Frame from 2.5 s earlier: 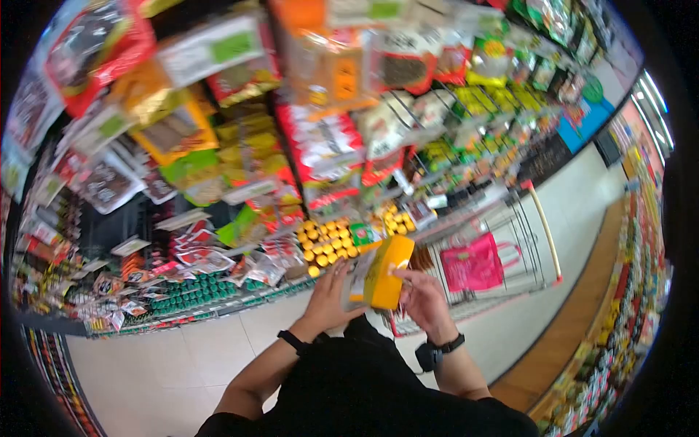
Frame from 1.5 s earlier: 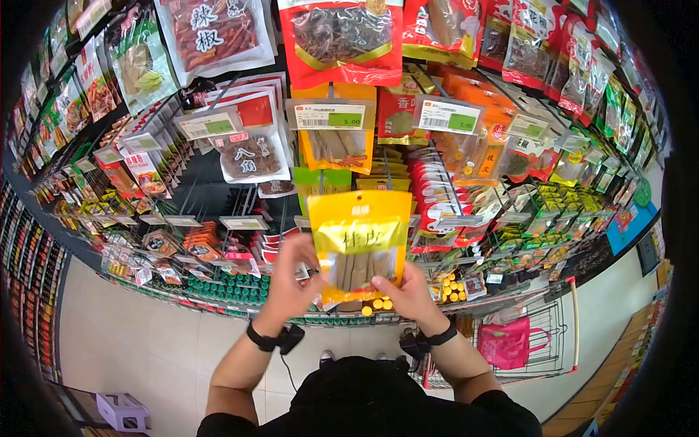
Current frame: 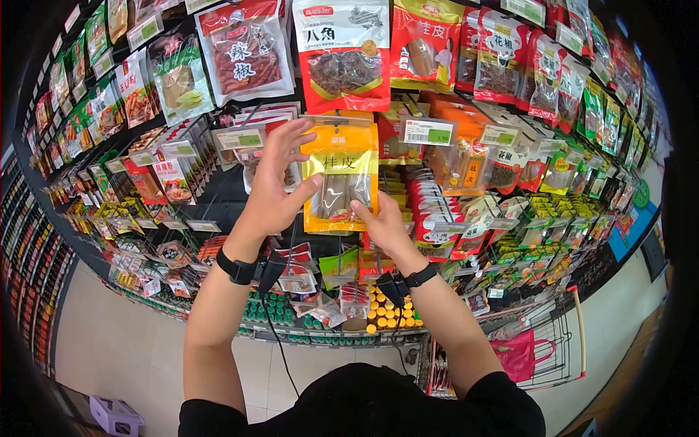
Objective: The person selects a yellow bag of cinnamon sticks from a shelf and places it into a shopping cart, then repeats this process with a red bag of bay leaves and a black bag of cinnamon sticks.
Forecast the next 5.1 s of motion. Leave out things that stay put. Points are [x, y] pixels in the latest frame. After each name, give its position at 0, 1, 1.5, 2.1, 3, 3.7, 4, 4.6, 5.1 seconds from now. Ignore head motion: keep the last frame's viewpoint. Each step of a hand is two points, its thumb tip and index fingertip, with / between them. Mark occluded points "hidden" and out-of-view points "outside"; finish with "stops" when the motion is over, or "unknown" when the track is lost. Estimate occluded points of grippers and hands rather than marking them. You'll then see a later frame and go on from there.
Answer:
yellow bag of cinnamon sticks: [340, 178] [339, 163] stops
yellow bag of cinnamon sticks: hidden hidden hidden [468, 367] [477, 368] [446, 338] [433, 339] [426, 329] [406, 316]
wire shopping cart with red trim: [511, 347] [511, 347] [511, 347] [511, 347] [511, 347] [511, 347] [509, 356] [505, 364] [496, 389]
left hand: [321, 178]/[304, 120] [380, 307]/[383, 279] [381, 329]/[384, 325] [447, 351]/[448, 350] [456, 353]/[455, 352] [438, 340]/[436, 339] [425, 341]/[423, 339] [418, 335]/[419, 332] [406, 332]/[409, 314]
right hand: [352, 204]/[354, 196] [382, 204]/[387, 187] [441, 333]/[442, 329] [453, 377]/[454, 376] [474, 374]/[474, 375] [467, 372]/[473, 363] [469, 404]/[478, 402] [458, 403]/[465, 407] [448, 411]/[452, 416]

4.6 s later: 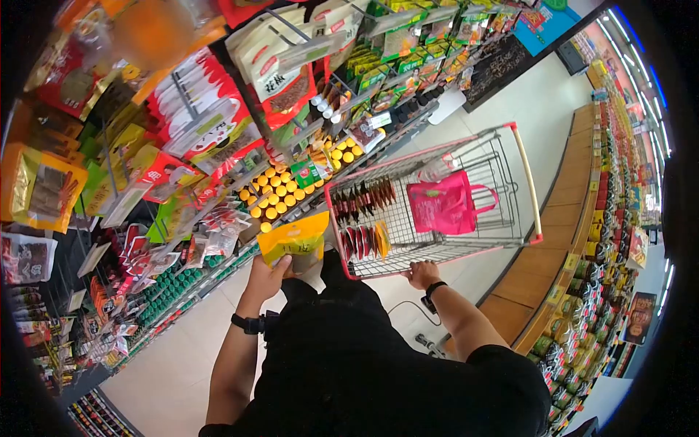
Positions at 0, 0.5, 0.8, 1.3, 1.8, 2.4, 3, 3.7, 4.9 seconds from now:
yellow bag of cinnamon sticks: [295, 243] [244, 267] [158, 272] [56, 251] [36, 229] [36, 217] [29, 217] [42, 221] [48, 241]
wire shopping cart with red trim: [435, 202] [439, 234] [435, 241] [434, 240] [431, 251] [430, 257] [434, 259] [430, 253] [443, 264]
left hand: [288, 258]/[289, 250] [259, 290]/[251, 254] [193, 297]/[163, 266] [65, 274]/[49, 243] [43, 253]/[29, 227] [38, 232]/[28, 212] [27, 238]/[19, 218] [42, 239]/[33, 223] unknown
right hand: [402, 272]/[413, 268] [396, 282]/[406, 281] [390, 284]/[399, 282] [390, 275]/[401, 279] [387, 281]/[397, 287] [382, 285]/[392, 289] [380, 281]/[390, 286] [380, 279]/[389, 280] [69, 275]/[61, 243]

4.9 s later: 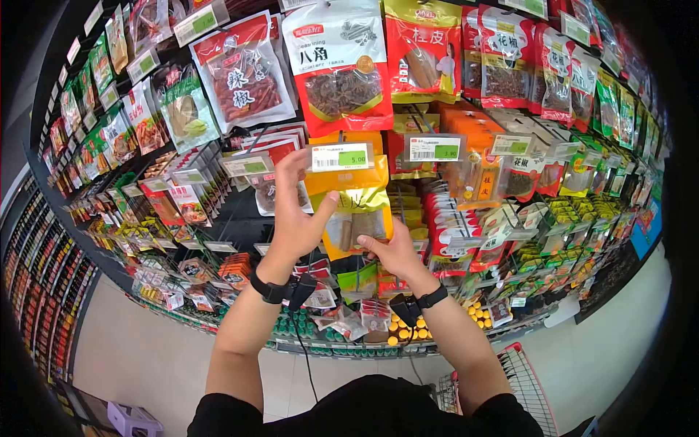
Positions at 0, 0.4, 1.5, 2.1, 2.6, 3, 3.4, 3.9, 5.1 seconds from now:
yellow bag of cinnamon sticks: [351, 208] [352, 200] [348, 179] stops
yellow bag of cinnamon sticks: hidden hidden hidden [487, 394] [478, 399] [475, 398] [466, 412] [490, 384] [357, 309]
left hand: [333, 194]/[303, 149] [320, 179]/[304, 142] [364, 237]/[366, 207] [444, 347]/[452, 338] [473, 370]/[478, 361] [469, 370]/[473, 360] [459, 373]/[463, 363] [443, 373]/[449, 363] [322, 318]/[319, 299]
right hand: [360, 237]/[365, 220] [363, 228]/[367, 212] [426, 278]/[430, 264] [441, 392]/[446, 388] [467, 410]/[472, 402] [468, 404]/[473, 399] [462, 411]/[464, 415] [499, 384]/[496, 385] [353, 337]/[360, 326]

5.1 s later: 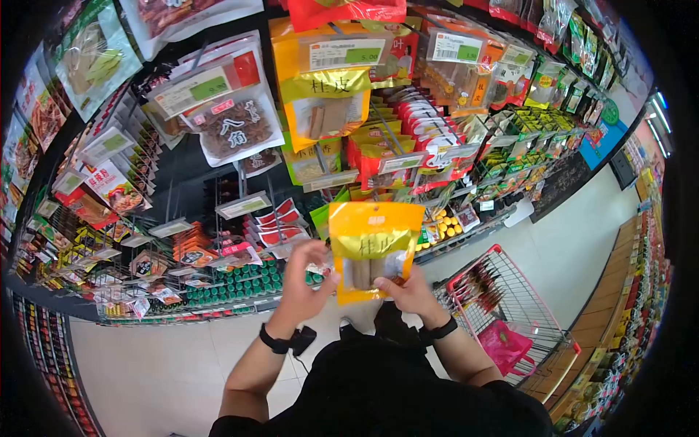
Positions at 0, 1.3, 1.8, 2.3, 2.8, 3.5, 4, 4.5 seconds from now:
yellow bag of cinnamon sticks: [374, 249] [336, 117] [333, 90] [332, 100] stops
yellow bag of cinnamon sticks: hidden hidden hidden hidden hidden [470, 307] [462, 307] [458, 316]
left hand: [339, 274]/[327, 253] [330, 128]/[287, 23] [357, 171]/[366, 126] [352, 168]/[357, 121] [369, 171]/[378, 127] [424, 287]/[426, 281] [474, 293]/[476, 285] [475, 293]/[476, 285]
right hand: [376, 282]/[377, 267] [348, 152]/[344, 139] [342, 136]/[362, 124] [410, 201]/[423, 185] [432, 308]/[433, 303] [467, 313]/[465, 313] [460, 315]/[455, 308] [462, 319]/[465, 317]

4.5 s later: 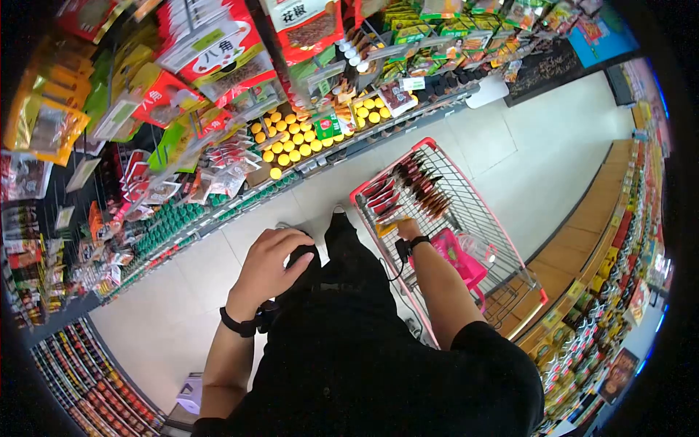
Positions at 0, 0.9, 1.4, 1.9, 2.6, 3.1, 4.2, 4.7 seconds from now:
yellow bag of cinnamon sticks: [390, 226] [262, 218] [147, 206] [75, 167] [32, 151] [37, 138] stops
wire shopping cart with red trim: [448, 240] [448, 240] [448, 240] [448, 240] [448, 240] [448, 240] [448, 240] [443, 263]
left hand: [309, 256]/[310, 243] [261, 245]/[248, 202] [164, 242]/[158, 215] [27, 222]/[11, 209] unknown
right hand: [395, 230]/[398, 228] [302, 187]/[313, 194] [177, 218]/[170, 177] [98, 209]/[94, 184] [44, 188]/[45, 167] [45, 173]/[48, 154] [359, 189]/[369, 185] [384, 259]/[386, 261]

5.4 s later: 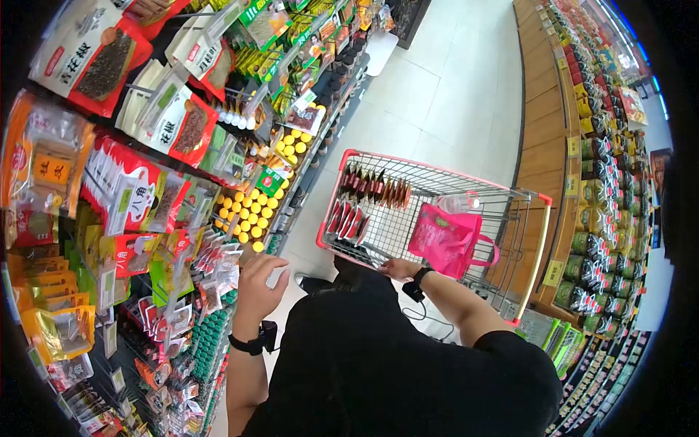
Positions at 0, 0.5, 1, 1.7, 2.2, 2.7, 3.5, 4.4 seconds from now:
red bag of bay leaves: [406, 196] [406, 184] [406, 190] [152, 336] [111, 360] [67, 291] [31, 279] [26, 273]
wire shopping cart with red trim: [435, 227] [421, 215] stops
left hand: [287, 272]/[284, 265] [305, 264]/[302, 256] [308, 263]/[305, 257] [253, 279]/[229, 259] [161, 342]/[144, 326] unknown
right hand: [379, 267]/[383, 268] [407, 214]/[408, 200] [407, 208]/[413, 208] [238, 319]/[221, 310] [158, 318]/[153, 304] [88, 287]/[85, 271] [50, 284]/[45, 265] [107, 311]/[96, 296]

